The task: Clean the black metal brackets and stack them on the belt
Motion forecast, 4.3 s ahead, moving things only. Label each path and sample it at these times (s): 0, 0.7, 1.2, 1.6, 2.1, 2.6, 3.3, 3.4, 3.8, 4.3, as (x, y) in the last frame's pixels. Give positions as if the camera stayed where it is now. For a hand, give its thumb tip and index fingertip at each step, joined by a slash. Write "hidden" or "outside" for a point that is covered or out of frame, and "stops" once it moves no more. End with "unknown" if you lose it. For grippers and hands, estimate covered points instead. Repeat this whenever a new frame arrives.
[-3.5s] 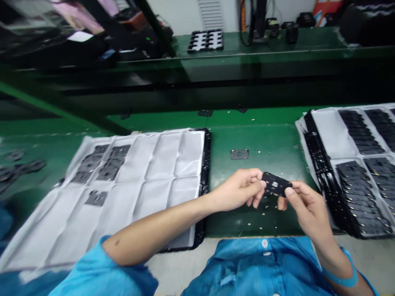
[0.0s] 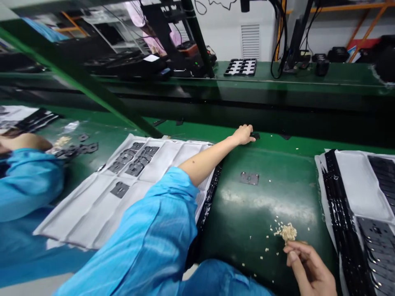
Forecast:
black metal bracket: (254, 135) (280, 136) (289, 135) (292, 141) (297, 141) (244, 143) (237, 199) (238, 200) (235, 202) (231, 206)
black metal bracket: (286, 136) (286, 136) (294, 142) (298, 150) (301, 153) (248, 147) (257, 241) (257, 233) (273, 249) (282, 258)
left hand: (254, 140)/(251, 132) (277, 141)/(282, 136) (285, 141)/(295, 136) (290, 146)/(299, 142) (290, 146)/(298, 141) (253, 138)/(255, 135) (249, 206)/(247, 207) (248, 208)/(246, 210) (244, 219)/(255, 224) (268, 254)/(269, 224)
right hand: (291, 250)/(287, 245) (260, 207)/(261, 191) (231, 260)/(235, 225) (225, 260)/(229, 227) (249, 258)/(247, 229) (228, 264)/(225, 230) (260, 235)/(268, 209) (264, 232)/(271, 208) (260, 239)/(263, 215) (275, 253)/(276, 227)

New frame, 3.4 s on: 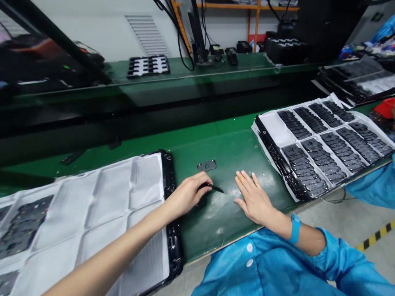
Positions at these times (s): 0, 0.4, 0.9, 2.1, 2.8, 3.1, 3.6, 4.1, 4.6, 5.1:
black metal bracket: (202, 189) (200, 193) (197, 198) stops
black metal bracket: (214, 187) (228, 188) (233, 187) (228, 193) (229, 194) (230, 195) (230, 196) (229, 196) (229, 197) (227, 194)
left hand: (212, 187)/(212, 191) (210, 195)/(222, 194) (235, 202)/(230, 185) (235, 203)/(234, 196) (236, 202)/(239, 197) (237, 203)/(240, 197) (237, 202)/(240, 199) (238, 202)/(241, 199) (236, 201)/(238, 204) (231, 197)/(235, 205)
right hand: (236, 199)/(234, 179) (229, 201)/(226, 184) (241, 199)/(237, 185) (245, 190)/(241, 194) (246, 191)/(240, 196) (247, 191)/(242, 197) (246, 193)/(242, 199) (246, 191)/(243, 199) (247, 198)/(245, 202) (246, 191)/(252, 202)

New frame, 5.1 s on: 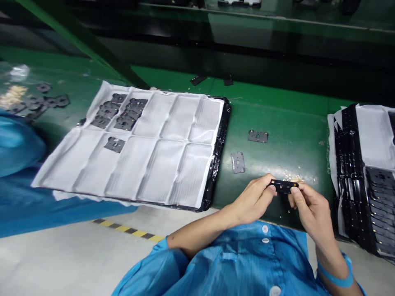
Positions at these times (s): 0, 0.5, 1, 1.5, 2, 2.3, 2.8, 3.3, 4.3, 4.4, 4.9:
black metal bracket: (284, 187) (282, 187) (282, 187) (291, 182) (286, 183) (286, 183) (284, 185) (285, 188) (282, 190) (282, 191) (283, 193)
left hand: (275, 185)/(275, 195) (273, 179)/(272, 191) (270, 184)/(272, 192) (269, 184)/(275, 182) (281, 177)/(286, 182) (279, 180)/(287, 179) (278, 178)/(286, 182) (277, 180)/(285, 184) (278, 182)/(282, 188) (278, 183)/(282, 188) (277, 188)/(284, 191)
right hand: (292, 189)/(292, 203) (288, 194)/(287, 208) (288, 193)/(286, 206) (298, 189)/(294, 204) (293, 190)/(289, 202) (293, 188)/(288, 199) (292, 191)/(287, 201) (291, 194)/(288, 207) (293, 188)/(284, 187) stops

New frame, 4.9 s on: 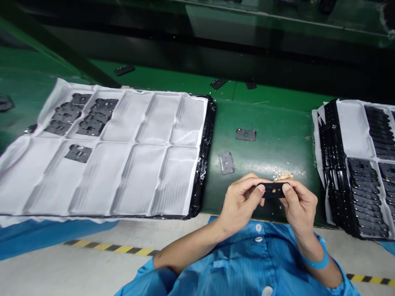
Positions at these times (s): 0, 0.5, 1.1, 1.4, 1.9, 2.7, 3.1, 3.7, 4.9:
black metal bracket: (273, 191) (270, 191) (269, 189) (262, 189) (246, 134) (247, 128) (248, 125) (244, 132) (239, 130)
left hand: (267, 187)/(275, 189) (264, 185)/(270, 185) (265, 186)/(270, 185) (253, 184)/(254, 188) (238, 131)/(242, 132) (236, 128)/(236, 126) (247, 134)/(243, 124) (240, 138)/(242, 129) (236, 136)/(234, 133)
right hand: (282, 184)/(275, 187) (280, 186)/(272, 185) (279, 181)/(274, 184) (269, 182)/(266, 184) (268, 183)/(265, 179) (265, 185)/(261, 183) (264, 185)/(260, 182) (269, 183)/(263, 180) (252, 163)/(251, 148)

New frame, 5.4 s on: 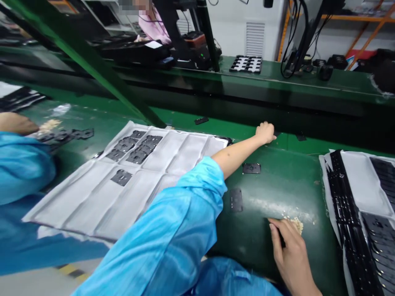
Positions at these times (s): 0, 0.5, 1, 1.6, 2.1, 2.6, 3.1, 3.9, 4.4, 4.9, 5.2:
black metal bracket: (251, 168) (251, 168) (254, 168) (258, 163) (257, 149) (254, 152) (259, 175) (259, 182) (259, 179) (256, 176) (256, 176)
black metal bracket: (251, 170) (251, 170) (254, 170) (258, 165) (258, 151) (254, 156) (260, 186) (258, 184) (258, 181) (256, 178) (256, 178)
black metal bracket: (276, 133) (312, 152) stops
left hand: (275, 138)/(270, 132) (263, 159)/(262, 151) (251, 175)/(253, 162) (250, 171)/(251, 161) (255, 155)/(250, 148) (251, 161)/(247, 153) (253, 180)/(255, 168) (256, 180)/(255, 179) (253, 182)/(258, 173) (253, 179)/(252, 170) (253, 184)/(253, 172)
right hand: (274, 226)/(267, 223) (267, 230)/(261, 224) (265, 236)/(258, 234) (259, 225)/(252, 219) (234, 179)/(230, 167) (266, 191)/(269, 187) (283, 217)/(283, 214) (273, 211)/(271, 196) (277, 213)/(278, 195) (277, 213)/(277, 197) (275, 214)/(276, 198)

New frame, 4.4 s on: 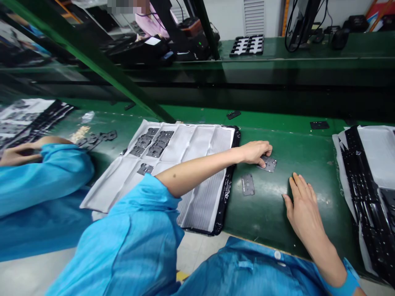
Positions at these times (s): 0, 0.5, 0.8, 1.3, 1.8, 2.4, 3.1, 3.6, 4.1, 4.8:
black metal bracket: (268, 163) (265, 160) (264, 160) (263, 160) (259, 148) (259, 154) stops
black metal bracket: (267, 165) (265, 163) (265, 163) (264, 161) (260, 150) (259, 155) stops
black metal bracket: (233, 114) (233, 114) (233, 114) (233, 114) (233, 114) (233, 114) (233, 114) (256, 114) (271, 120) (391, 241)
left hand: (262, 167)/(266, 158) (262, 164)/(261, 155) (262, 169)/(261, 157) (263, 167)/(260, 156) (259, 155)/(255, 146) (255, 160)/(254, 149) (260, 148)/(258, 139) (259, 115)/(256, 112) (274, 119)/(269, 115) (291, 191)/(287, 198)
right hand: (287, 194)/(288, 177) (287, 194)/(287, 179) (286, 195)/(285, 181) (285, 195)/(286, 180) (285, 196)/(286, 181) (284, 196)/(285, 181) (284, 196)/(285, 180) (297, 199)/(287, 192) (292, 212)/(277, 203) (313, 201)/(298, 200)

